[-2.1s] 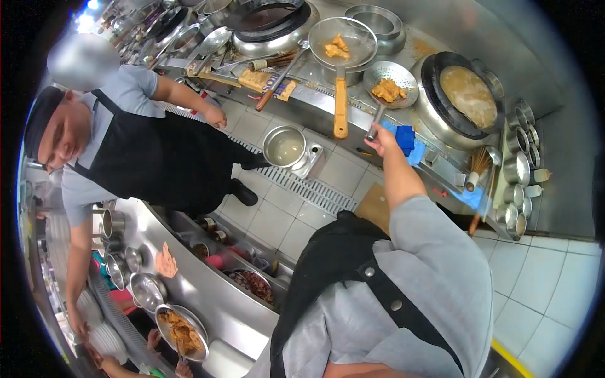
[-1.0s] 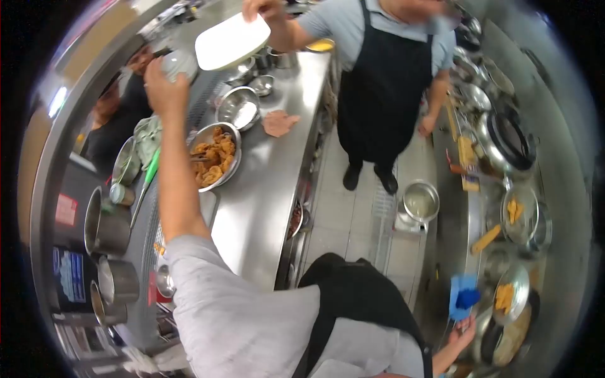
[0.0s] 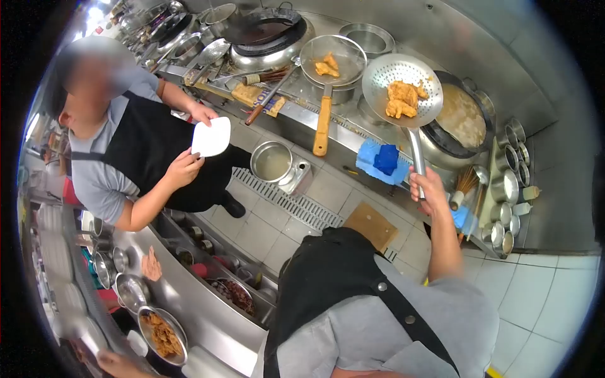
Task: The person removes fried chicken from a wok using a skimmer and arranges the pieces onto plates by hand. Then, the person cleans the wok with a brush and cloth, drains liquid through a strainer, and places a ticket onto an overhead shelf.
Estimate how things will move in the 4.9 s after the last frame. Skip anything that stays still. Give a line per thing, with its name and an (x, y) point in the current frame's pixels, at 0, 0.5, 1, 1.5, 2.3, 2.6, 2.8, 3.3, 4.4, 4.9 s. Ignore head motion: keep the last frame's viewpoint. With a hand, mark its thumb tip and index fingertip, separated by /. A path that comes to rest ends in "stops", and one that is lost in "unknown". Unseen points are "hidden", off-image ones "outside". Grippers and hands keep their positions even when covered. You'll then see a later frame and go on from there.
perforated steel skimmer: (403, 94) (356, 121) (238, 237) (217, 298) (198, 300) (221, 290) (279, 248) (392, 117) (380, 97) (379, 95)
small square white plate: (91, 338) (222, 308) (243, 341) (245, 344) (242, 337) stops
bunch of fried chicken pieces: (404, 99) (358, 126) (239, 268) (223, 328) (242, 335) stops
left hand: (100, 346)/(99, 350) (241, 320)/(235, 323) (263, 346)/(259, 349) (259, 352)/(250, 361) (258, 349)/(252, 354) (258, 350)/(254, 347) (257, 349)/(255, 347) (258, 346)/(257, 346) (190, 335)/(185, 338) (204, 343)/(196, 346)
right hand: (411, 175)/(410, 170) (435, 199)/(426, 188) (330, 285)/(321, 279) (290, 327)/(285, 322) (274, 320)/(262, 311) (303, 317)/(299, 313) (367, 295)/(358, 290) (407, 186)/(406, 184) (364, 157)/(363, 159) (339, 136)/(331, 133)

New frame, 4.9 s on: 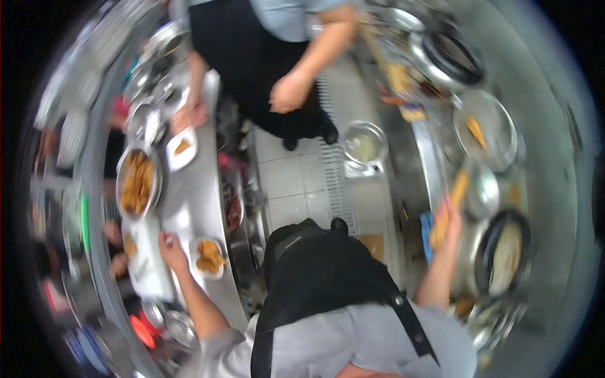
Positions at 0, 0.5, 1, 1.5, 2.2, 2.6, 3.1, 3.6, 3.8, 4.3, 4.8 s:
mesh strainer with wooden handle: (485, 130) (387, 170) (257, 202) (138, 162) (145, 153) (289, 198) (539, 179) (549, 176) (525, 149) (484, 132) (486, 133)
small square white plate: (208, 258) (208, 258) (208, 258) (208, 258) (208, 258) (208, 258) (208, 258) (208, 258) (208, 258) (209, 255) (254, 271)
bunch of fried chicken pieces: (210, 256) (210, 256) (210, 256) (210, 256) (210, 256) (210, 256) (210, 256) (210, 256) (210, 256) (209, 255) (256, 273)
single fried chicken piece: (475, 132) (371, 195) (233, 232) (128, 181) (141, 207) hidden hidden hidden hidden hidden hidden
steel colander of fried chicken: (138, 181) (138, 181) (135, 185) (136, 207) (122, 212) (134, 236) stops
left hand: (171, 234)/(160, 229) (184, 203)/(175, 192) (144, 221)/(138, 214) (145, 221)/(139, 213) (142, 227)/(135, 220) (233, 277)/(227, 267) (322, 285)/(324, 276) (276, 303)/(269, 298) (242, 287)/(232, 286) (216, 272)/(218, 269) (256, 292)/(254, 284)
right hand: (448, 202)/(443, 192) (403, 320)/(401, 306) (323, 328)/(316, 312) (192, 254)/(190, 239) (203, 269)/(200, 256) (388, 333)/(378, 321) (496, 240)/(499, 236) (509, 194)/(507, 195) (485, 208)/(483, 201) (452, 186)/(445, 182) (376, 256)/(373, 252)

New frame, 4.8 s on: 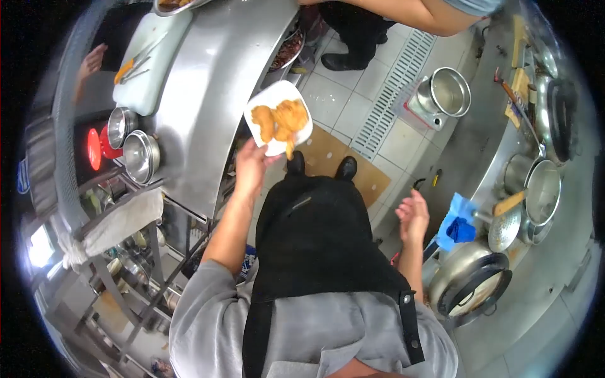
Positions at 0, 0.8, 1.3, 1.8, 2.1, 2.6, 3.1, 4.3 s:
small square white plate: (278, 118) hidden hidden (245, 140) (245, 140) hidden hidden hidden
bunch of fried chicken pieces: (281, 121) hidden hidden (244, 141) (244, 141) hidden hidden hidden
left hand: (263, 145)/(267, 135) (248, 135)/(250, 136) (292, 210)/(292, 203) (291, 204)/(288, 195) (332, 237)/(321, 226) (284, 158)/(283, 145) (224, 123)/(219, 103) (221, 118)/(216, 98)
right hand: (415, 198)/(411, 191) (372, 223)/(372, 222) (342, 230)/(343, 226) (345, 240)/(346, 240) (362, 247)/(364, 245) (374, 257)/(376, 256) (353, 207)/(355, 205) (358, 181)/(362, 179)

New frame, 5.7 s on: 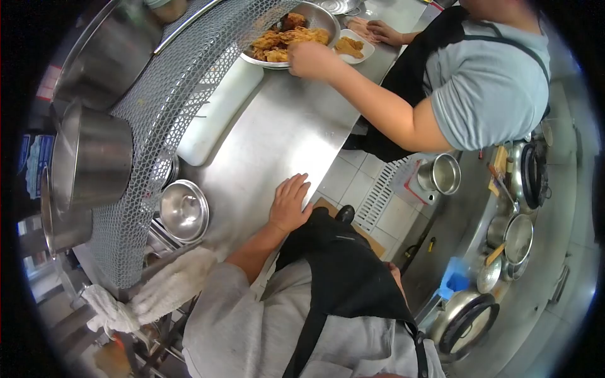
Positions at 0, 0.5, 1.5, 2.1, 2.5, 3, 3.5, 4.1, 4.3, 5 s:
perforated steel skimmer: (489, 274) (489, 274) (489, 274) (489, 274) (487, 275) (508, 295) (516, 302) (493, 273) stops
mesh strainer with wooden handle: (518, 239) (518, 239) (518, 239) (519, 242) (523, 243) (541, 232) (541, 233) (532, 244) (534, 239) (532, 236)
left hand: (307, 203)/(306, 184) (312, 203)/(311, 185) (477, 286)/(485, 274) (492, 251)/(492, 244) (502, 235)/(503, 230) (513, 223)/(516, 214) (514, 227)/(516, 218) (509, 222)/(509, 216) (508, 219)/(506, 211) (585, 183)/(588, 160)
right hand: (377, 265)/(379, 262) (374, 271)/(376, 269) (409, 334)/(409, 330) (434, 323)/(435, 318) (474, 265)/(470, 274) (498, 282)/(498, 288) (512, 288)/(510, 293) (482, 262)/(478, 259) (475, 260)/(470, 261) (508, 213)/(501, 208)

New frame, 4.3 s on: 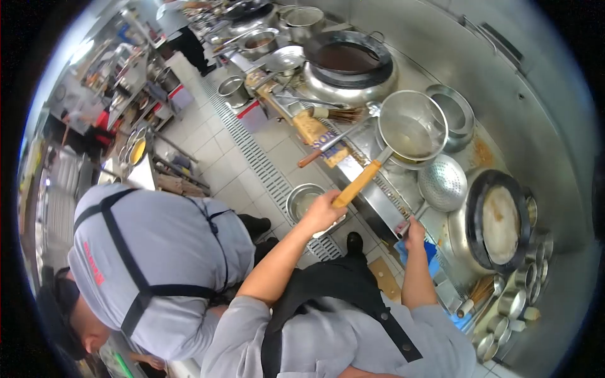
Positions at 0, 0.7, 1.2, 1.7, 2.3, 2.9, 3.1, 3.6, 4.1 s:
mesh strainer with wooden handle: (413, 126) (408, 124) (370, 188) stops
small square white plate: hidden hidden (262, 354) (262, 354) (262, 354) (262, 354) (271, 350) (273, 343) (288, 324)
bunch of fried chicken pieces: hidden hidden (261, 354) (261, 354) (261, 354) (261, 354) (272, 351) (273, 343) (285, 327)
left hand: (345, 213)/(339, 199) (142, 251)/(115, 188) unknown
right hand: (409, 218)/(409, 223) (351, 181)/(345, 184) (353, 183)/(349, 183) unknown

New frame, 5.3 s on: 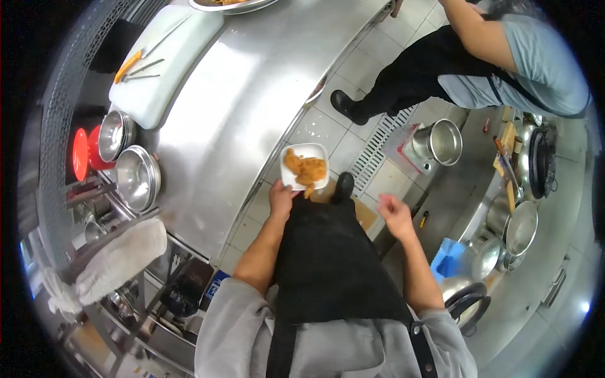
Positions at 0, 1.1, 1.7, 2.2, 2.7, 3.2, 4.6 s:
mesh strainer with wooden handle: (521, 228) (521, 228) (521, 228) (521, 228) (521, 228) (542, 240) (538, 260)
steel colander of fried chicken: (232, 3) (232, 3) outside outside outside outside hidden
left hand: (289, 185)/(290, 176) (272, 24)/(273, 35) outside (347, 16)/(355, 32) (517, 185)/(515, 172) (507, 217)/(506, 212) (514, 225)/(510, 223)
right hand: (376, 208)/(378, 199) (398, 218)/(397, 218) (409, 190)/(411, 188) (404, 183)/(404, 184) (482, 211)/(477, 205) (505, 230)/(501, 221) (485, 244)/(482, 236)

